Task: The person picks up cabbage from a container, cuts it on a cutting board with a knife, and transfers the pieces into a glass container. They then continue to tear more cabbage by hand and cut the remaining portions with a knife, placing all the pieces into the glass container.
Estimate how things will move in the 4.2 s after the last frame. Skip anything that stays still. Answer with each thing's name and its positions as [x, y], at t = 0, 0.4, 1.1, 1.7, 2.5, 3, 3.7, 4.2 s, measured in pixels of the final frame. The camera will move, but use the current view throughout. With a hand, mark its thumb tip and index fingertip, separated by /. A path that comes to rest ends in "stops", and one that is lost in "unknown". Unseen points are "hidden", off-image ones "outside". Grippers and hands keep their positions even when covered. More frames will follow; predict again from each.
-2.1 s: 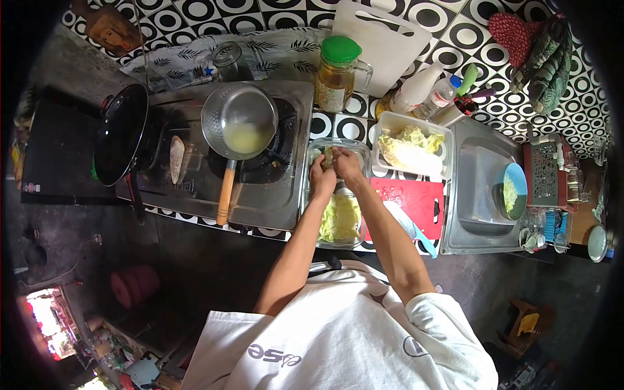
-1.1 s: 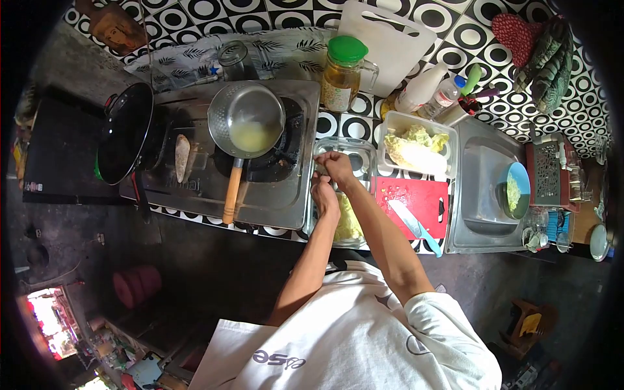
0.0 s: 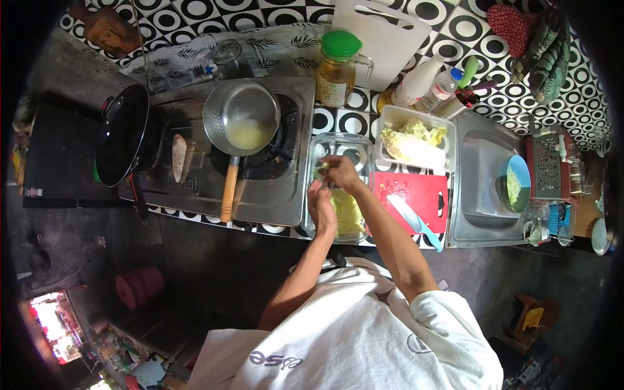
left hand: [322, 189]/[317, 181] [318, 188]/[318, 180] [328, 159]/[318, 161] [320, 148]/[328, 154] [324, 161]/[326, 160] [327, 156]/[331, 157] [338, 152]/[329, 147] [339, 151]/[333, 157]
right hand: [321, 170]/[321, 163] [317, 179]/[317, 172] [355, 153]/[358, 148] [334, 158]/[338, 158] [332, 154]/[343, 166] [339, 159]/[347, 162] [343, 158]/[347, 161] [345, 156]/[348, 160]

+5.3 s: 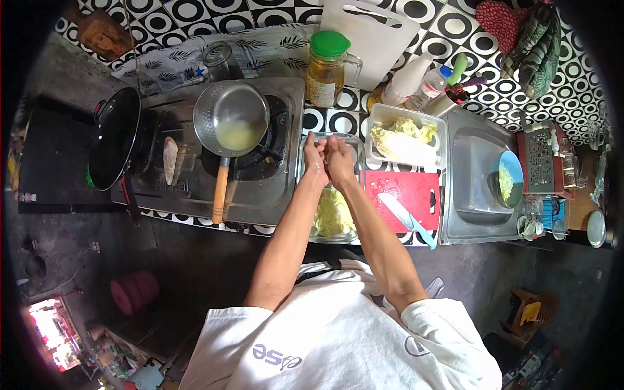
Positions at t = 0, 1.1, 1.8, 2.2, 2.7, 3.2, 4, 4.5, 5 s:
knife with light blue handle: [408, 219] [408, 219] [408, 219] [408, 219] [408, 219] [408, 220] [414, 228] [412, 212] [394, 213]
left hand: [310, 134]/[331, 140] [325, 181]/[328, 179] [343, 207]/[345, 196] [353, 206]/[356, 194] [354, 210]/[358, 202] [355, 224]/[358, 212] [374, 248]/[373, 224] [378, 249]/[376, 228] [373, 240]/[375, 221]
right hand: [333, 135]/[322, 149] [348, 200]/[345, 186] [361, 205]/[362, 187] [368, 203]/[368, 191] [362, 215]/[362, 205] [397, 210]/[395, 200] [416, 241]/[421, 237] [411, 229]/[416, 220] [399, 225]/[400, 219]

